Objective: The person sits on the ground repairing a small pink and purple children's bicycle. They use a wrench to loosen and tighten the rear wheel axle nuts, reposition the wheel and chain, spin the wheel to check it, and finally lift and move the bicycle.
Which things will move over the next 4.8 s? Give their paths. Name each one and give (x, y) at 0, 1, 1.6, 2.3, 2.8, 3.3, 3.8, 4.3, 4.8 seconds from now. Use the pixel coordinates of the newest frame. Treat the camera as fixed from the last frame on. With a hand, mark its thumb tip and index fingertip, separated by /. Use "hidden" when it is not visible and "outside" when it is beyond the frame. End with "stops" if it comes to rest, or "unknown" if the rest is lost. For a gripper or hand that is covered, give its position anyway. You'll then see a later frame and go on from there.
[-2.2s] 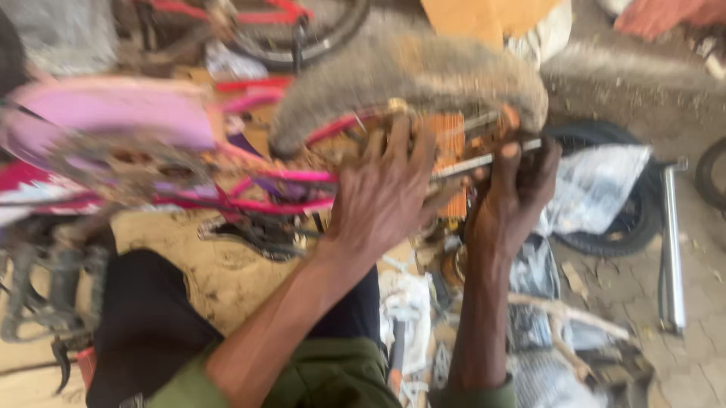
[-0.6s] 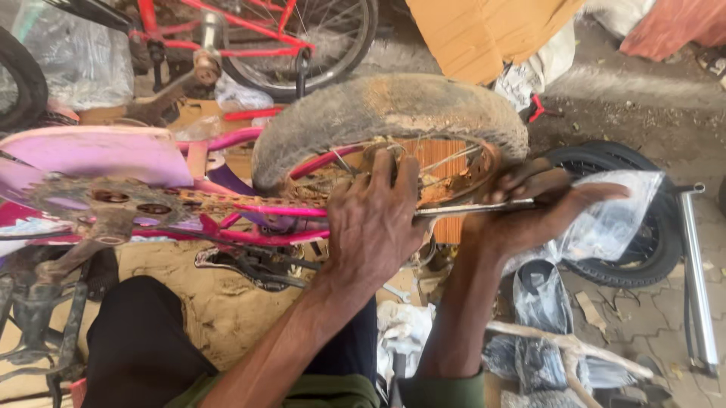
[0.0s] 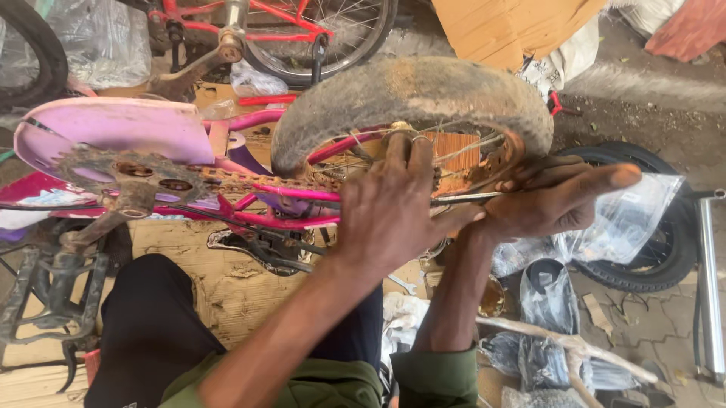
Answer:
pink and purple children's bicycle: (227, 179) (222, 164) (202, 147) (192, 146) (182, 146) (146, 158) (105, 160) (49, 131) (52, 126)
silver wrench: (465, 198) (471, 174) (466, 155) (461, 161) (458, 165) (491, 174) (521, 177) (506, 159) (491, 146)
hammer with dark handle: (392, 361) (392, 361) (392, 361) (392, 361) (384, 372) (486, 294) (549, 301) (546, 299) (544, 288)
left hand: (471, 213)/(416, 145) (435, 190)/(409, 133) (424, 170)/(399, 113) unknown
right hand: (625, 181)/(543, 187) (656, 228)/(610, 169) (658, 222)/(618, 163) (463, 272)/(458, 278) (367, 365)/(392, 363) (485, 285)/(483, 276) (565, 263)/(560, 263) (560, 264)/(560, 273) (545, 249)/(539, 257)

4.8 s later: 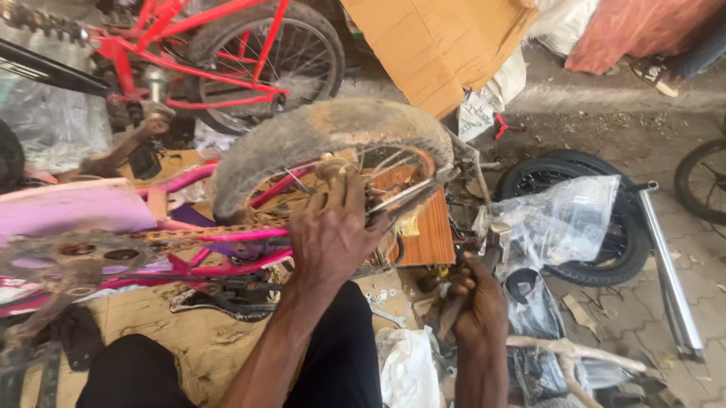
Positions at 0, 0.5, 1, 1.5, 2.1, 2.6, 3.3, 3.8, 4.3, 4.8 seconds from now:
pink and purple children's bicycle: (176, 236) (188, 223) (182, 214) (179, 212) (181, 208) (185, 203) (164, 198) (156, 191) (159, 186) (155, 149)
silver wrench: (406, 195) (404, 180) (403, 168) (394, 164) (389, 158) (391, 148) (394, 145) (388, 138) (367, 130) (412, 86)
hammer with dark handle: (476, 272) (478, 262) (474, 228) (476, 208) (464, 193) (425, 293) outside stops
left hand: (389, 208)/(354, 166) (388, 197)/(356, 158) (381, 185)/(353, 153) (375, 184)/(349, 152) (367, 178)/(346, 152) (374, 172)/(356, 160) (373, 173)/(350, 157) (365, 216)/(307, 148) (384, 183)/(319, 137) (434, 111)/(352, 81)
right hand: (467, 246)/(469, 252) (471, 233)/(474, 236) (460, 223)/(470, 224) (465, 210)/(483, 211) (455, 192)/(471, 192) (415, 299)/(420, 294) (433, 160)/(448, 134) (398, 115)/(438, 81) (436, 26)/(441, 79) outside/(471, 47)

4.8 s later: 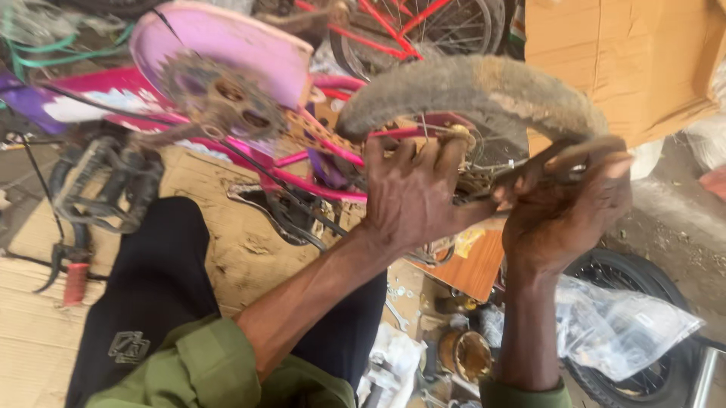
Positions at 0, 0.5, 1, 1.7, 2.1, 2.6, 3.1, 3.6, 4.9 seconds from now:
pink and purple children's bicycle: (301, 130) (297, 125) (284, 120) (255, 86) (237, 71) (201, 81) (183, 88) (177, 80) (159, 82)
silver wrench: (497, 190) (519, 180) (480, 162) hidden hidden (366, 176) (344, 193) (349, 212) (479, 396)
left hand: (505, 205)/(458, 149) (497, 201)/(462, 147) (486, 189)/(453, 153) (360, 179)/(364, 147) outside outside (33, 17)/outside (363, 160)/(360, 102) (301, 174)/(299, 146)
right hand: (623, 166)/(558, 181) (595, 148)/(563, 160) (523, 118)/(517, 153) (412, 130)/(438, 148) (358, 152)/(393, 140) (133, 248)/(97, 132) (160, 118)/(192, 144) (186, 187)/(202, 164) outside

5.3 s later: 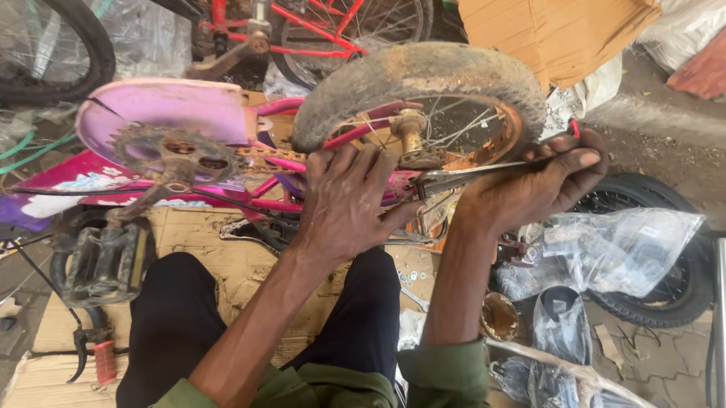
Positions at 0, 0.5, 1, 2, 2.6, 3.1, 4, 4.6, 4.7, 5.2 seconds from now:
pink and purple children's bicycle: (255, 159) (263, 157) (266, 150) (234, 145) (244, 150) (251, 153) (255, 156) (241, 149) (238, 147) (232, 147)
silver wrench: (482, 172) (477, 177) (484, 169) (473, 191) (477, 171) (466, 182) (449, 199) (455, 193) (459, 188) (465, 191)
left hand: (421, 209)/(391, 154) (421, 209)/(394, 148) (435, 200)/(400, 133) (406, 199)/(376, 145) (425, 202)/(387, 151) (405, 197)/(371, 161) (431, 200)/(392, 146) (423, 194)/(384, 146) (420, 194)/(385, 142) (393, 177)/(380, 142)
right hand: (600, 155)/(584, 146) (568, 157)/(549, 148) (606, 155)/(569, 134) (531, 140)/(598, 123) (601, 146)/(557, 164) (293, 239)/(349, 251) (475, 204)/(468, 205) (495, 186)/(493, 175) (505, 177)/(512, 165) (344, 246)/(334, 239)

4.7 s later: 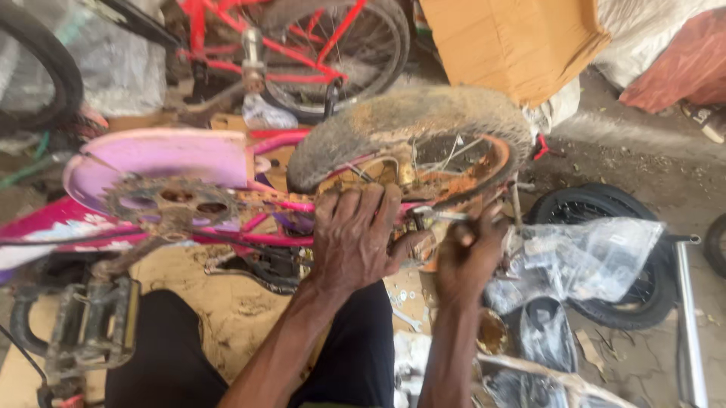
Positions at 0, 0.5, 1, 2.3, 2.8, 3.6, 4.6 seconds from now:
pink and purple children's bicycle: (259, 199) (250, 197) (254, 200) (245, 194) (247, 196) (248, 193) (249, 189)
silver wrench: (451, 215) (458, 220) (464, 224) (450, 223) (447, 223) (442, 222) (420, 264)
left hand: (428, 233)/(394, 186) (400, 216)/(389, 186) (433, 237)/(393, 189) (431, 228)/(387, 182) (408, 222)/(392, 181) (425, 230)/(394, 180) (406, 218)/(391, 184)
right hand: (497, 209)/(502, 198) (381, 300)/(373, 295) (517, 240)/(510, 233) (466, 227)/(466, 221) (385, 263)/(361, 230) (462, 224)/(457, 221) (417, 274)/(377, 251)

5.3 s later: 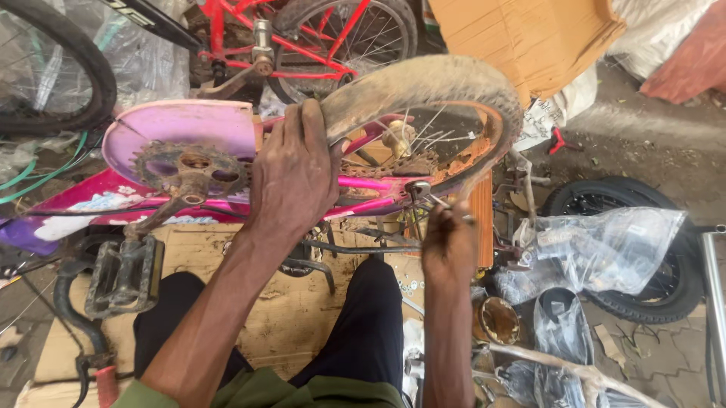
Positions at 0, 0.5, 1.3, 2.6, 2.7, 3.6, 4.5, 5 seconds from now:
silver wrench: (440, 203) (390, 234) (475, 183) (449, 194) (470, 184) (455, 207) (389, 213) (459, 198)
left hand: (338, 150)/(313, 102) (340, 155)/(303, 94) (360, 192)/(305, 93) (338, 188)/(311, 103) (337, 188)/(312, 108) (336, 186)/(311, 102) (342, 179)/(311, 103) (340, 187)/(313, 101)
right hand: (466, 202)/(464, 202) (415, 228)/(411, 220) (479, 174)/(513, 169) (478, 186)/(484, 188) (487, 180)/(500, 180) (485, 205)/(480, 210) (369, 247)/(343, 238) (488, 200)/(484, 201)

